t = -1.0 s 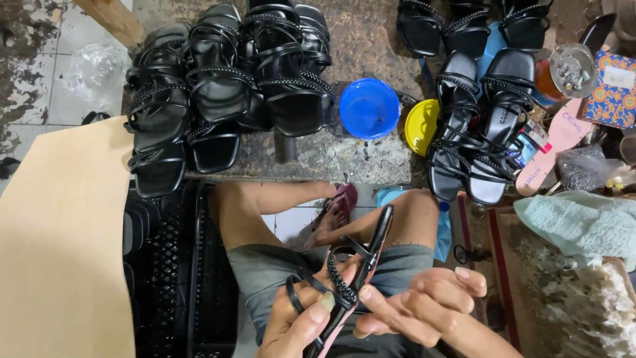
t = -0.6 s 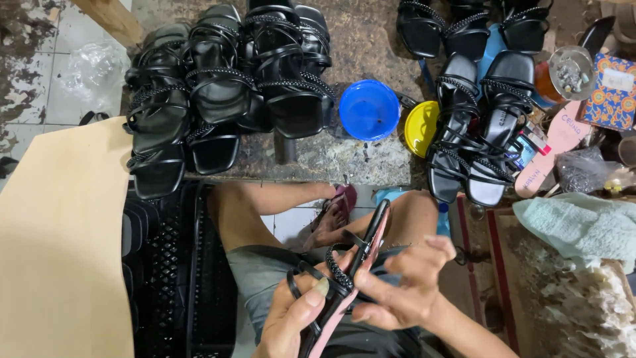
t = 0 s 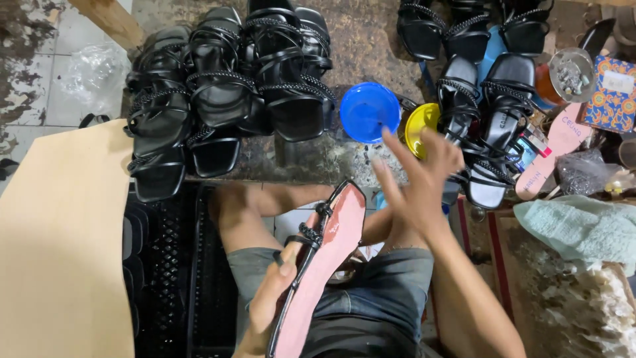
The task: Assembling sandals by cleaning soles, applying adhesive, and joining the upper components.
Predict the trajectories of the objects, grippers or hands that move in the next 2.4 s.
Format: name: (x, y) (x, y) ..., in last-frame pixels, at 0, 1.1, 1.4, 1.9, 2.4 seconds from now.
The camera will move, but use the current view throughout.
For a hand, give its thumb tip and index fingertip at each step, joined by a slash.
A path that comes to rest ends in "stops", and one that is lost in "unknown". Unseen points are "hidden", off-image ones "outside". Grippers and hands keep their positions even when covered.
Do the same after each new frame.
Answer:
black strappy sandal with pink sole: (314, 266) (352, 284) (353, 283) (317, 266) (338, 271)
left hand: (293, 264)/(317, 238) (322, 303)/(340, 272) (319, 291)/(337, 288) (294, 261)/(330, 245) (309, 270)/(345, 253)
right hand: (376, 166)/(384, 141) (373, 327)/(359, 285) (360, 350)/(350, 306) (358, 143)/(367, 131) (369, 320)/(358, 266)

